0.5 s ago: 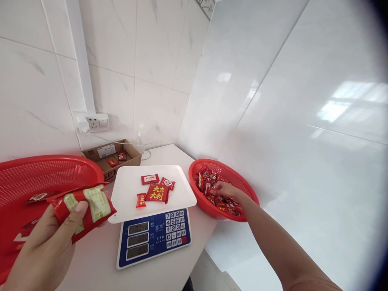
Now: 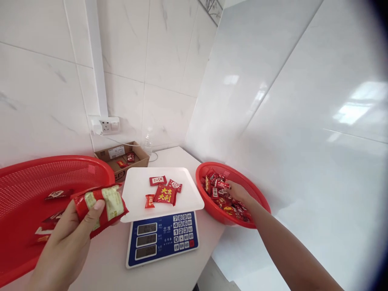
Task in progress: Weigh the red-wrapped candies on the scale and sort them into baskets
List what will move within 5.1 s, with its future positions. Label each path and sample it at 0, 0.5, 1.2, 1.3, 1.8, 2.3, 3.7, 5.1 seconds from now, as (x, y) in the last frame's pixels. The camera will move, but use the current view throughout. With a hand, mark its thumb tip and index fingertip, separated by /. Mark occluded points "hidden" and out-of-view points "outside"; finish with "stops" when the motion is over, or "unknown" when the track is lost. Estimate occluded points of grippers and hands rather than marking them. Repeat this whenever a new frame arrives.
large red snack packet with cream-striped back: hidden hidden (96, 208) (98, 208) (100, 206) (103, 207) (102, 209) (101, 209)
red packet with round white emblem: hidden (189, 192) (226, 194) (233, 197) (225, 195) (222, 200) (178, 213) (183, 193)
slim dark red candy with white lettering: (223, 185) (173, 182) (148, 191) stops
right hand: (225, 188)/(223, 185) (177, 179)/(180, 185) (222, 178)/(217, 180) (230, 180)/(226, 183) (223, 189)/(225, 185) (218, 192)/(219, 186) (169, 208)/(161, 192) (174, 189)/(173, 180)

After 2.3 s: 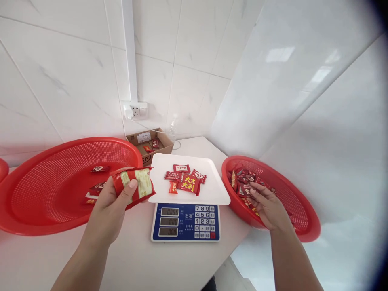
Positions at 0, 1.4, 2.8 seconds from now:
red packet with round white emblem: (253, 199) (202, 203) (207, 184)
right hand: (249, 189)/(250, 183) (192, 196)/(185, 180) (198, 179)/(197, 170)

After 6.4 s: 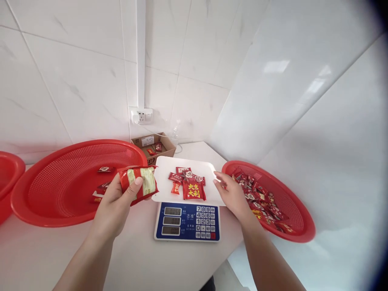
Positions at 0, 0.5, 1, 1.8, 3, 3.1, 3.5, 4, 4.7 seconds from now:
large red snack packet with cream-striped back: (139, 182) (140, 181) (143, 182) (144, 182) (142, 182) (142, 182) (144, 181) (144, 182) (200, 226)
red packet with round white emblem: (199, 179) (199, 179) (199, 179) (209, 173) (202, 187) (204, 188) (241, 203) (226, 200) (213, 249)
left hand: (140, 176)/(141, 169) (142, 176)/(143, 169) (145, 176)/(144, 168) (146, 176)/(145, 169) (144, 176)/(144, 169) (144, 176)/(144, 168) (146, 176)/(145, 169) (147, 176)/(145, 169) (197, 234)/(203, 207)
right hand: (215, 180)/(212, 172) (233, 195)/(231, 189) (219, 186)/(216, 180) (212, 175)/(211, 170) (197, 174)/(199, 184) (200, 174)/(201, 184) (235, 187)/(229, 192) (231, 193)/(223, 189) (210, 257)/(214, 249)

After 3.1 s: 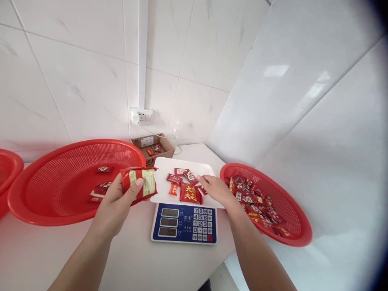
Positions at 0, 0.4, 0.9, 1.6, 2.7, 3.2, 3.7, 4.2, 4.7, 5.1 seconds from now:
large red snack packet with cream-striped back: (140, 183) (142, 182) (142, 182) (197, 228) (250, 198) (249, 198) stops
red packet with round white emblem: (202, 190) (238, 206) (224, 202) (208, 252) (263, 206) (260, 207) stops
slim dark red candy with white lettering: (174, 179) (174, 179) (174, 179) (174, 179) (174, 179) (174, 179) (174, 179) (177, 183) (140, 181) (101, 180)
red plastic basket: (76, 182) (76, 182) (76, 182) (76, 182) hidden hidden outside stops
red plastic basket: (8, 175) (8, 175) (8, 175) (8, 175) hidden hidden (72, 187) stops
left hand: (142, 177)/(142, 169) (144, 176)/(143, 170) (145, 176)/(144, 170) (194, 236)/(200, 209) unknown
right hand: (198, 175)/(199, 186) (233, 190)/(226, 195) (229, 196)/(221, 192) (205, 260)/(210, 252) (261, 199)/(259, 196) (256, 199)/(255, 195) (255, 199)/(254, 195) stops

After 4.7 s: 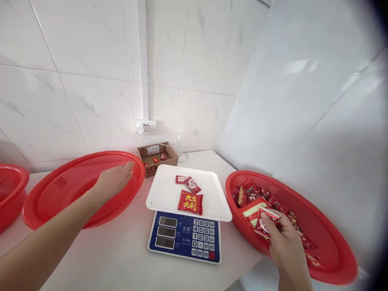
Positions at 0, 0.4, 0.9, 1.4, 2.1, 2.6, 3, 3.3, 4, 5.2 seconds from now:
large red snack packet with cream-striped back: (254, 212) (253, 211) (252, 212) (253, 212) (252, 213) (212, 209) (173, 193) (174, 198) (167, 208) (184, 179)
red packet with large yellow characters: (190, 202) (192, 203) (149, 177) (100, 209) stops
red packet with white rectangular label: (182, 179) (182, 179) (182, 179) (185, 177) (136, 189) (86, 200) stops
red packet with round white emblem: (266, 222) (265, 221) (264, 222) (264, 222) (264, 223) (227, 221) (202, 204) (189, 213) (187, 208) (178, 193)
red packet with round white emblem: (192, 185) (192, 185) (192, 185) (194, 186) (145, 169) (122, 191) stops
slim dark red candy with white lettering: (141, 187) (108, 184) stops
left hand: (131, 167)/(133, 166) (185, 210)/(189, 194) (152, 183)/(151, 170) (186, 192)/(194, 183) (139, 168)/(148, 168) (174, 219)/(178, 199) (160, 199)/(164, 189) (157, 206)/(166, 200) (156, 195)/(160, 200) (139, 183)/(145, 180)
right hand: (261, 213)/(262, 210) (260, 212)/(261, 209) (260, 213)/(260, 210) (259, 212)/(260, 209) (259, 212)/(260, 210) (226, 209)/(224, 207) (198, 197)/(199, 196) (181, 194)/(182, 193) (176, 196)/(181, 203) (183, 185)/(179, 176)

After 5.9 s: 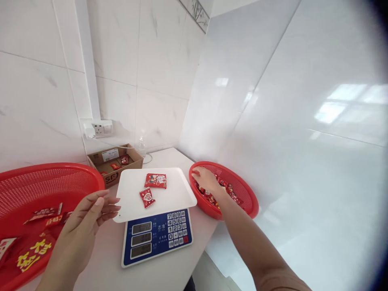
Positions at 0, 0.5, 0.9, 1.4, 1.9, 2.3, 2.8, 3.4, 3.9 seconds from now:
dark red candy with white picture: hidden hidden hidden (216, 183) (174, 184) (170, 195) stops
red candy with gold print: hidden hidden hidden hidden (181, 178) (177, 180) (157, 192) (155, 197) (155, 197)
small red and white candy: hidden hidden hidden hidden hidden hidden (169, 184) (167, 193) (170, 187)
left hand: (102, 197)/(106, 194) (110, 199)/(113, 196) stops
right hand: (193, 174)/(191, 173) (210, 198)/(210, 189) (212, 202)/(208, 191) (220, 185)/(215, 184) (181, 183)/(177, 182) (181, 181)/(174, 181) (165, 190)/(160, 184) (166, 196)/(158, 195) (175, 185)/(169, 177)

